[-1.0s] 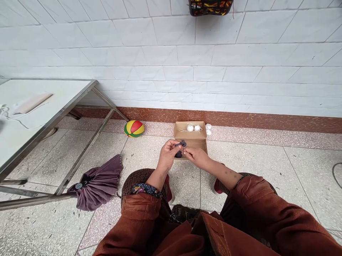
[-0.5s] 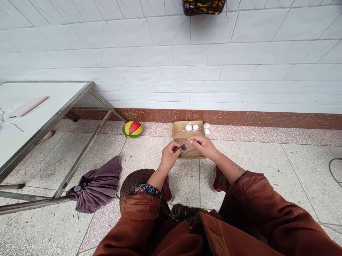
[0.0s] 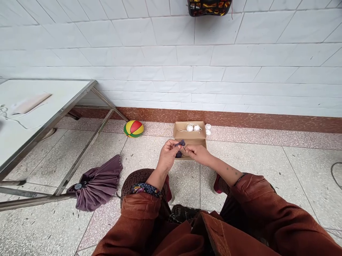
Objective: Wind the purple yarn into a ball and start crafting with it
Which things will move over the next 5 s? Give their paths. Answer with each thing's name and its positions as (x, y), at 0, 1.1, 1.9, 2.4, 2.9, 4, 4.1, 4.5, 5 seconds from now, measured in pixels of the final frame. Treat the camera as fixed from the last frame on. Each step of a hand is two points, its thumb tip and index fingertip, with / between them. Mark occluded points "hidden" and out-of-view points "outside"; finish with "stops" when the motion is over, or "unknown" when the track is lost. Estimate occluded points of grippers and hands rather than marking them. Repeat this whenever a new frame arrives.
small purple yarn bundle: (181, 144) (187, 147) (191, 152) (185, 144) (189, 151) (188, 150) (192, 151) (182, 143) (192, 145)
left hand: (181, 146)/(177, 144) (186, 149)/(184, 147) (189, 153)/(188, 151) (184, 148)/(182, 145) (186, 153)/(186, 151) (184, 152)/(186, 150) (188, 153)/(188, 152) (181, 146)/(177, 144) (189, 146)/(187, 143)
right hand: (186, 151)/(185, 154) (185, 149)/(185, 151) (190, 143)/(190, 146) (183, 152)/(184, 156) (189, 145)/(187, 149) (189, 144)/(187, 147) (190, 142)/(188, 145) (182, 155)/(183, 157) (187, 128)/(187, 132)

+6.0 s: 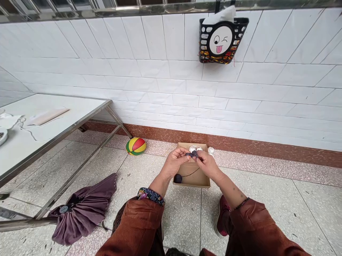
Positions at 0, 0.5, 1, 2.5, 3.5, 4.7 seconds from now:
left hand: (191, 157)/(189, 155) (193, 162)/(193, 160) (192, 159)/(190, 154) (186, 155)/(186, 155) (183, 156)/(185, 155) (182, 156)/(184, 154)

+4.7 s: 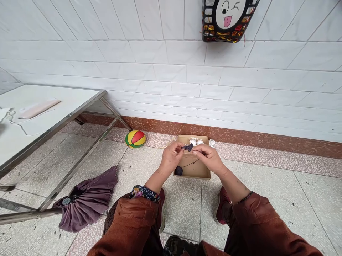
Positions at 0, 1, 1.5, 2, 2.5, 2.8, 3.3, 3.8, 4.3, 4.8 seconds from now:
small purple yarn bundle: (189, 147) (188, 147) (196, 155) (189, 146) (192, 152) (192, 150) (186, 152) (190, 149) (187, 147) (192, 153)
left hand: (182, 150)/(184, 149) (186, 149)/(182, 148) (192, 155)/(189, 153) (188, 150)/(182, 149) (190, 155)/(190, 152) (190, 152)/(188, 149) (187, 155)/(186, 152) (188, 152)/(189, 146) (187, 149)/(187, 146) (191, 156)/(191, 150)
right hand: (193, 152)/(191, 153) (189, 155)/(187, 156) (195, 149)/(193, 151) (187, 157)/(186, 159) (197, 145)/(196, 148) (192, 150)/(191, 154) (191, 153)/(189, 155) (192, 151)/(193, 156) (191, 153)/(190, 156) (194, 149)/(194, 152)

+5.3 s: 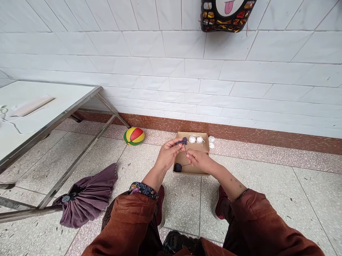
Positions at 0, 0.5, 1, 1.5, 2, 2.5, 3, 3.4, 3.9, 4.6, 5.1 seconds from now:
small purple yarn bundle: (183, 142) (191, 155) (189, 145) (192, 151) (189, 145) (188, 151) (188, 143) (190, 150) (188, 144) (190, 144) (185, 145)
left hand: (183, 145)/(182, 140) (190, 157)/(189, 146) (188, 148)/(185, 142) (192, 154)/(189, 149) (187, 149)/(187, 143) (187, 154)/(186, 144) (186, 147)/(183, 144) (189, 152)/(188, 150) (186, 148)/(184, 146) (186, 148)/(184, 145) (182, 148)/(183, 145)
right hand: (187, 155)/(187, 160) (195, 144)/(193, 146) (186, 153)/(186, 157) (194, 144)/(193, 147) (187, 152)/(186, 155) (195, 144)/(194, 148) (187, 155)/(186, 158) (193, 148)/(191, 150) (186, 154)/(185, 157) (190, 148)/(190, 152) (191, 150)/(189, 153)

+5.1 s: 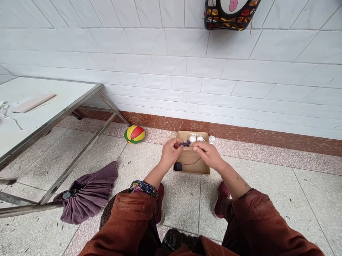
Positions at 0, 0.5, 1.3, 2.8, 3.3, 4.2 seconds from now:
small purple yarn bundle: (186, 144) (198, 157) (193, 150) (189, 148) (190, 148) (195, 152)
left hand: (183, 147)/(184, 144) (195, 158)/(193, 155) (190, 152)/(189, 150) (189, 151)/(184, 149) (187, 153)/(186, 147) (194, 157)/(190, 152)
right hand: (192, 149)/(190, 152) (199, 140)/(197, 143) (197, 141)/(195, 144) (192, 155)/(190, 157) (193, 150)/(192, 154) (194, 148)/(193, 152)

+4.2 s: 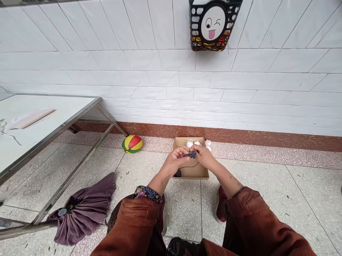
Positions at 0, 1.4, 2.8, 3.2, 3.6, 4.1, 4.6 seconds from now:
small purple yarn bundle: (192, 154) (186, 154) (189, 150) (184, 151) (193, 155) (183, 149) (190, 151)
left hand: (191, 158)/(187, 155) (189, 157)/(186, 154) (186, 153)/(184, 151) (183, 153)/(183, 152) (189, 156)/(187, 154) (182, 152)/(180, 151) (186, 153)/(184, 151)
right hand: (191, 150)/(190, 154) (189, 152)/(188, 154) (188, 153)/(187, 155) (187, 154)/(186, 156) (191, 148)/(190, 151) (186, 156)/(185, 158) (188, 153)/(187, 156)

